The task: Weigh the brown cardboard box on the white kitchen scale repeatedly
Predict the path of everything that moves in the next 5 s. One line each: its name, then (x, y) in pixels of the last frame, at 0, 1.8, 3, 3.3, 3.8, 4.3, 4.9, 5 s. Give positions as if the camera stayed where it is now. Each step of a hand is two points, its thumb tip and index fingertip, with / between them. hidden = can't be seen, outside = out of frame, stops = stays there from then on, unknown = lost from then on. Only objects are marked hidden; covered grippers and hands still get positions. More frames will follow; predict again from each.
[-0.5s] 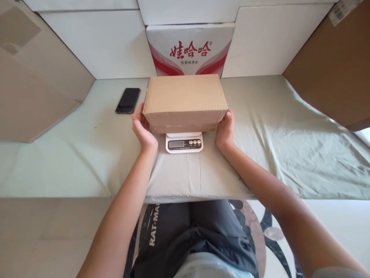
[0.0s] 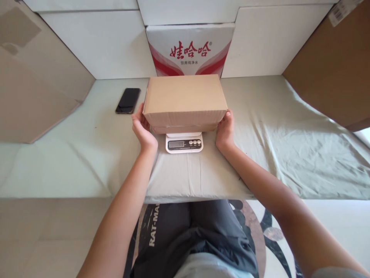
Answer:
small brown cardboard box: (185, 103) (182, 83) (182, 85) (183, 85) (186, 78) (185, 99) (184, 102) (184, 103)
left hand: (125, 113)/(144, 102) (144, 86)/(161, 85) (142, 90)/(156, 88) (147, 92)/(159, 88) (134, 100)/(155, 88) (138, 130)/(153, 113) stops
right hand: (227, 110)/(219, 109) (208, 85)/(202, 81) (209, 89)/(205, 85) (205, 89)/(201, 83) (213, 103)/(214, 79) (213, 126)/(214, 101) (213, 125)/(211, 102) (213, 124)/(211, 102)

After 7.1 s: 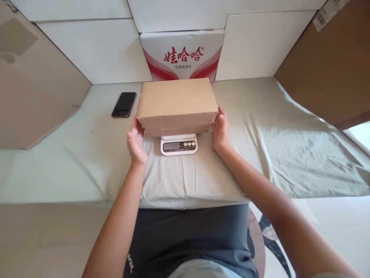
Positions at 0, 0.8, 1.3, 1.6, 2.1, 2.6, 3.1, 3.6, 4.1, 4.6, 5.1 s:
left hand: (124, 131)/(140, 113) (127, 128)/(143, 114) (121, 128)/(136, 111) (124, 127)/(138, 112) (122, 126)/(138, 111) (122, 123)/(142, 113) (124, 124)/(143, 114) (125, 124)/(143, 115) (127, 125)/(145, 115) (130, 128)/(149, 118) (128, 127)/(151, 118)
right hand: (220, 114)/(216, 106) (218, 112)/(212, 109) (219, 112)/(211, 108) (219, 112)/(211, 108) (220, 111)/(211, 109) (222, 111)/(211, 109) (221, 110)/(211, 109) (221, 111)/(210, 110) (220, 111)/(210, 110) (217, 117)/(207, 106) (216, 119)/(206, 99)

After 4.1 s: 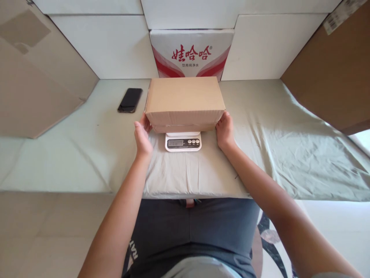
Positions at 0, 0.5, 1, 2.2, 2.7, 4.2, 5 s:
small brown cardboard box: (184, 104) (184, 104) (185, 99) (184, 87) (184, 87) (185, 87) (185, 74)
left hand: (134, 120)/(151, 112) (137, 123)/(154, 114) (135, 121)/(157, 114) (145, 90)/(160, 91) (141, 90)/(159, 90) unknown
right hand: (226, 110)/(215, 109) (222, 116)/(213, 105) (223, 117)/(213, 97) (199, 107)/(211, 89) (186, 142)/(182, 114) (200, 101)/(201, 90) (206, 99)/(215, 75)

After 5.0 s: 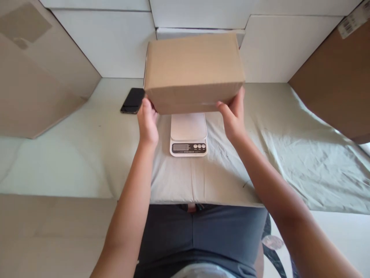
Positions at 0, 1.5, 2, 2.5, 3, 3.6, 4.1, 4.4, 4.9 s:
small brown cardboard box: (194, 75) (192, 107) stops
left hand: (141, 99)/(159, 93) (150, 130)/(160, 113) (147, 127)/(158, 110) (142, 124)/(155, 109) (140, 122)/(154, 109) (142, 122)/(156, 110) (142, 123)/(159, 113) (140, 126)/(152, 110) (145, 126)/(158, 113)
right hand: (215, 103)/(225, 77) (215, 130)/(219, 105) (227, 124)/(232, 103) (236, 117)/(234, 104) (237, 116)/(231, 105) (235, 116)/(228, 109) (234, 116)/(227, 110) (235, 117)/(226, 110) (231, 118)/(216, 116)

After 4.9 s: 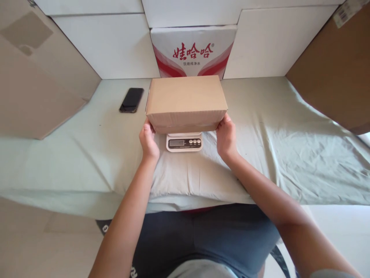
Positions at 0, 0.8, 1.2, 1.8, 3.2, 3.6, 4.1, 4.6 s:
small brown cardboard box: (186, 103) (181, 82) (186, 87) (186, 87) (181, 78) (189, 92) (190, 100) (190, 102)
left hand: (142, 123)/(155, 111) (141, 85)/(156, 87) (148, 89)/(163, 90) (150, 94)/(163, 91) (141, 87)/(156, 85) (141, 119)/(162, 106) (142, 128)/(161, 112) (143, 128)/(161, 114)
right hand: (224, 113)/(210, 112) (213, 84)/(209, 79) (214, 88)/(211, 89) (211, 91)/(211, 90) (203, 92)/(205, 76) (216, 124)/(222, 94) (214, 133)/(219, 107) (213, 133)/(219, 109)

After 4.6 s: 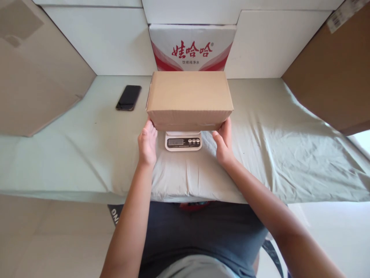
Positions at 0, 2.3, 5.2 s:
left hand: (143, 127)/(160, 113) (156, 125)/(156, 113) unknown
right hand: (213, 133)/(218, 109) (199, 141)/(192, 139) (219, 127)/(223, 104)

